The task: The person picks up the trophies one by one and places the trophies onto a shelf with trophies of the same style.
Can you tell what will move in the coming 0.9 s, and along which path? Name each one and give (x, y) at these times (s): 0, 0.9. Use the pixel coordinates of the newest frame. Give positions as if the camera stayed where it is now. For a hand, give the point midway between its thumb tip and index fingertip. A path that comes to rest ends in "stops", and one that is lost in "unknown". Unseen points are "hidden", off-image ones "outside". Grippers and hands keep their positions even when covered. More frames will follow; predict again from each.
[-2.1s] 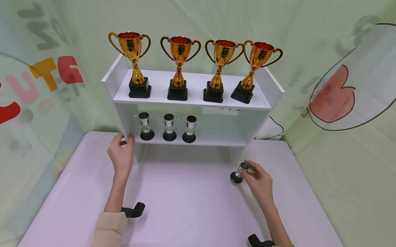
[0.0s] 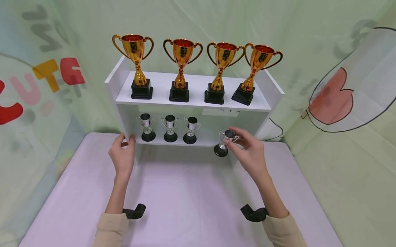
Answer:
small silver trophy with black base: (225, 143) (219, 132)
right hand: (236, 136) (229, 123)

